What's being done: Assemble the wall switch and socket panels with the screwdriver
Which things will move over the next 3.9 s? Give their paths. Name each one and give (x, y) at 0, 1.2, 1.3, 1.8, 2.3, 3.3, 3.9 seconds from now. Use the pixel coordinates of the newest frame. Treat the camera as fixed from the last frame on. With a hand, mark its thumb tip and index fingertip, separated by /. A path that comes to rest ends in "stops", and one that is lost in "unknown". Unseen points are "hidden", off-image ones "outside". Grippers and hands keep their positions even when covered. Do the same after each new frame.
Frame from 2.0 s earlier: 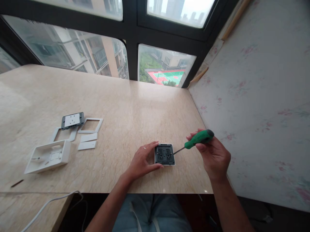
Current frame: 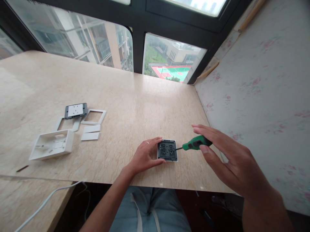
right hand: (203, 147)/(193, 129) (206, 144)/(200, 124) (205, 146)/(199, 127) (205, 146)/(200, 131) (206, 143)/(202, 126) (196, 145)/(197, 132) (202, 146)/(206, 132)

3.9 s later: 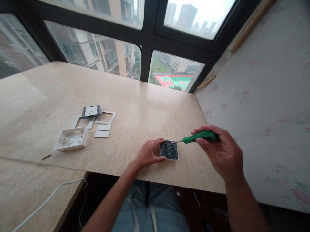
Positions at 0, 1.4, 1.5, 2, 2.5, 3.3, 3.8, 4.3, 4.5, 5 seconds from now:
green-handled screwdriver: (192, 139) (180, 138) (179, 138) (174, 139) (176, 140) (174, 138) (175, 141) stops
right hand: (197, 140)/(200, 129) (183, 139)/(183, 128) (182, 139)/(181, 127) (179, 137)/(171, 127) (178, 137)/(170, 128) (172, 139)/(166, 132) (180, 143)/(169, 137) (178, 139)/(170, 127) (176, 138)/(173, 134) (181, 133)/(174, 128)

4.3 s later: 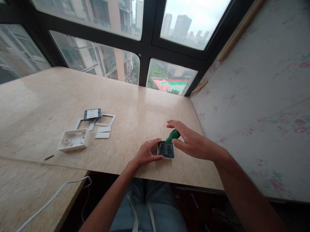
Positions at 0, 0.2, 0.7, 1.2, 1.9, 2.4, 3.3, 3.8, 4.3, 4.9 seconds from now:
green-handled screwdriver: (171, 137) (170, 136) (171, 138) (174, 134) (171, 135) (171, 132) (170, 134) (168, 134) (172, 134) (191, 136)
left hand: (163, 158)/(163, 140) (163, 158)/(163, 140) (164, 158)/(163, 140) (164, 158)/(163, 140) (171, 158)/(169, 139) stops
right hand: (173, 137)/(166, 127) (171, 136)/(169, 133) (175, 131)/(170, 127) (167, 132)/(173, 132) (175, 137)/(164, 130) (167, 130)/(169, 126) (165, 132)/(172, 132) (172, 133)/(163, 126) (166, 129)/(175, 130) (191, 132)/(192, 129)

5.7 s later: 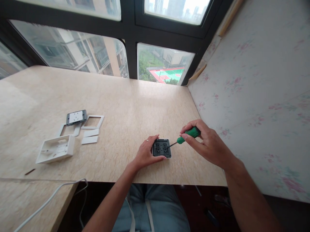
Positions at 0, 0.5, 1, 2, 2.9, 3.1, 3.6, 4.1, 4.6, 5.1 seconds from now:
green-handled screwdriver: (183, 139) (184, 138) (184, 136) (178, 137) (178, 140) (178, 137) (176, 142) (177, 142) stops
right hand: (184, 135)/(184, 132) (185, 134)/(186, 131) (185, 131)/(186, 129) (182, 135)/(173, 123) (173, 134)/(179, 134) (177, 128)/(183, 130) (172, 131)/(179, 135) (178, 138)/(173, 127) (179, 136)/(174, 123) (173, 130)/(190, 136)

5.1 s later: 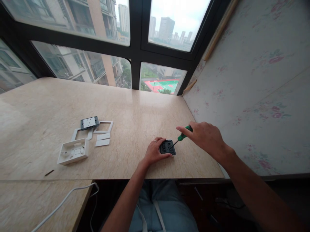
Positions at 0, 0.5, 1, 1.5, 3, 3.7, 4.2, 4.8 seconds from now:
green-handled screwdriver: (182, 136) (181, 136) (183, 136) (182, 137) (174, 137) (174, 137) (171, 136) (174, 136)
right hand: (179, 128)/(191, 132) (184, 132)/(178, 126) (180, 129)/(189, 129) (181, 131)/(182, 133) (173, 130)/(179, 132) (174, 130)/(179, 132) (174, 134)/(168, 125) (171, 129)/(184, 130)

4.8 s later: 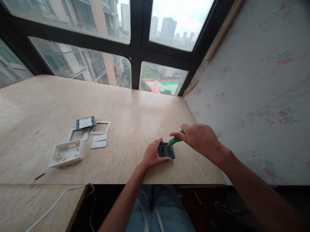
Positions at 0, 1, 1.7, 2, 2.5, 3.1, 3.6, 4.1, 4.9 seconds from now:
green-handled screwdriver: (174, 140) (171, 138) (195, 143) (192, 148) (191, 143) (192, 143) (190, 143) (189, 144) (176, 132)
left hand: (170, 159)/(164, 138) (170, 159)/(164, 138) (171, 160)/(166, 141) (172, 162)/(167, 143) (171, 163)/(167, 143) (170, 161)/(167, 141) (169, 161)/(166, 140) (172, 165)/(166, 140) (105, 151)/(93, 145)
right hand: (171, 132)/(185, 134) (166, 136)/(173, 136) (203, 144)/(204, 143) (200, 151)/(200, 152) (198, 145)/(198, 146) (196, 146)/(197, 146) (191, 148)/(193, 146) (190, 148)/(193, 145) (177, 135)/(180, 132)

